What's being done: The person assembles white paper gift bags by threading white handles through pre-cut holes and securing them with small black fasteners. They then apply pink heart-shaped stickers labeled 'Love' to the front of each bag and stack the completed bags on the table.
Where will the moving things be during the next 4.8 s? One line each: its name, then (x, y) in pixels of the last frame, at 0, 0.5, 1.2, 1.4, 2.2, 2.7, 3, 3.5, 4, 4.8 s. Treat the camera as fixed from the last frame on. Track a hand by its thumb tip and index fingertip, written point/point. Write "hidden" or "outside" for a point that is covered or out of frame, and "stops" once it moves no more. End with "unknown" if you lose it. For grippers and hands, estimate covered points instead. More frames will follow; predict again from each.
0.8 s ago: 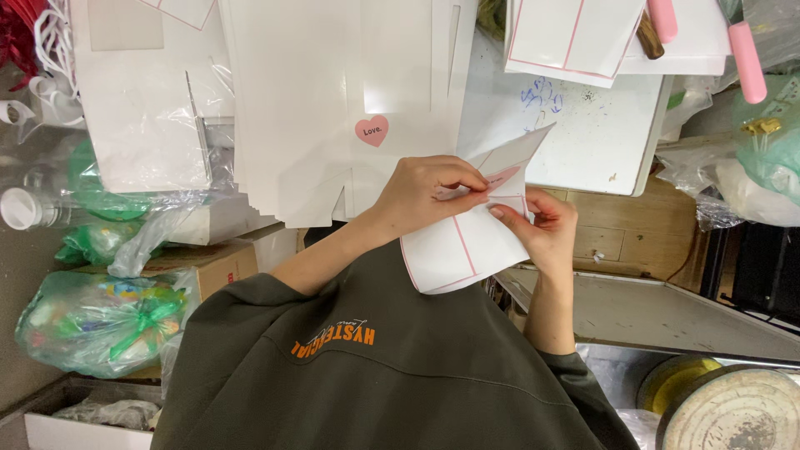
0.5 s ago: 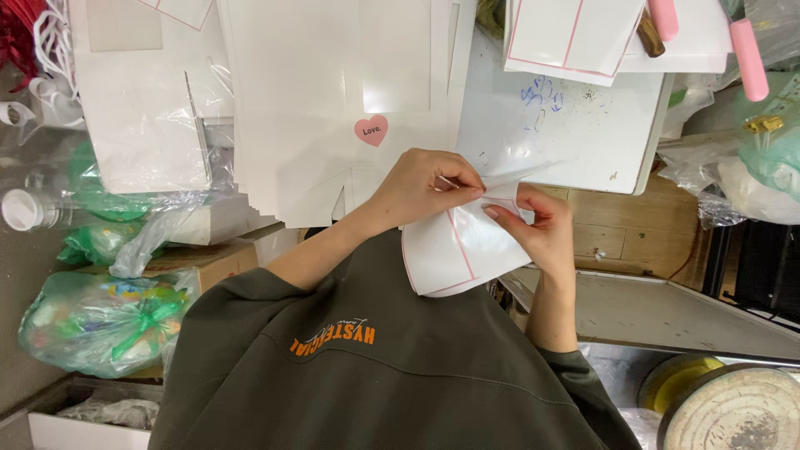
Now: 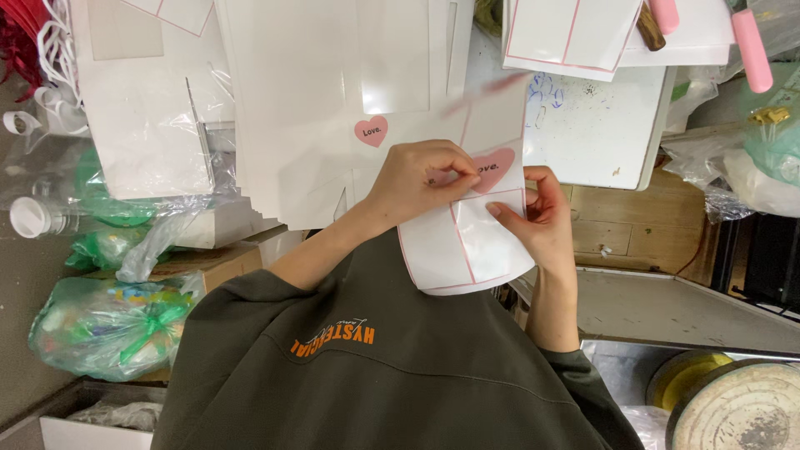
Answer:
white sticker sheet with pink hearts: (475, 202) (463, 208) (450, 199) (471, 163) (626, 174) (555, 131) (562, 115) stops
pink heart Love sticker: (490, 166) (486, 160) (459, 164) (394, 108) (411, 121) (449, 139) (468, 151) (494, 154) (444, 127) (361, 114)
flat white paper bag with heart sticker: (344, 106) (344, 106) (344, 106) (344, 106) (344, 106) (344, 106) (344, 106) (333, 114) (301, 104) (206, 92)
left hand: (473, 180)/(469, 177) (463, 185)/(462, 180) (433, 165)/(429, 162) (377, 119)/(371, 112) (391, 130)/(391, 129) (427, 146)/(425, 145) (445, 166)/(452, 159) (418, 219)/(419, 149) (333, 175)/(340, 164) (237, 133)/(226, 132)
right hand: (492, 207)/(510, 178) (482, 205)/(539, 147) (476, 206)/(529, 154) (525, 187)/(524, 168) (638, 215)/(707, 194) (529, 160)/(551, 150) (496, 157)/(492, 146) (499, 158)/(504, 147) (456, 125)/(462, 125) (360, 105)/(373, 103)

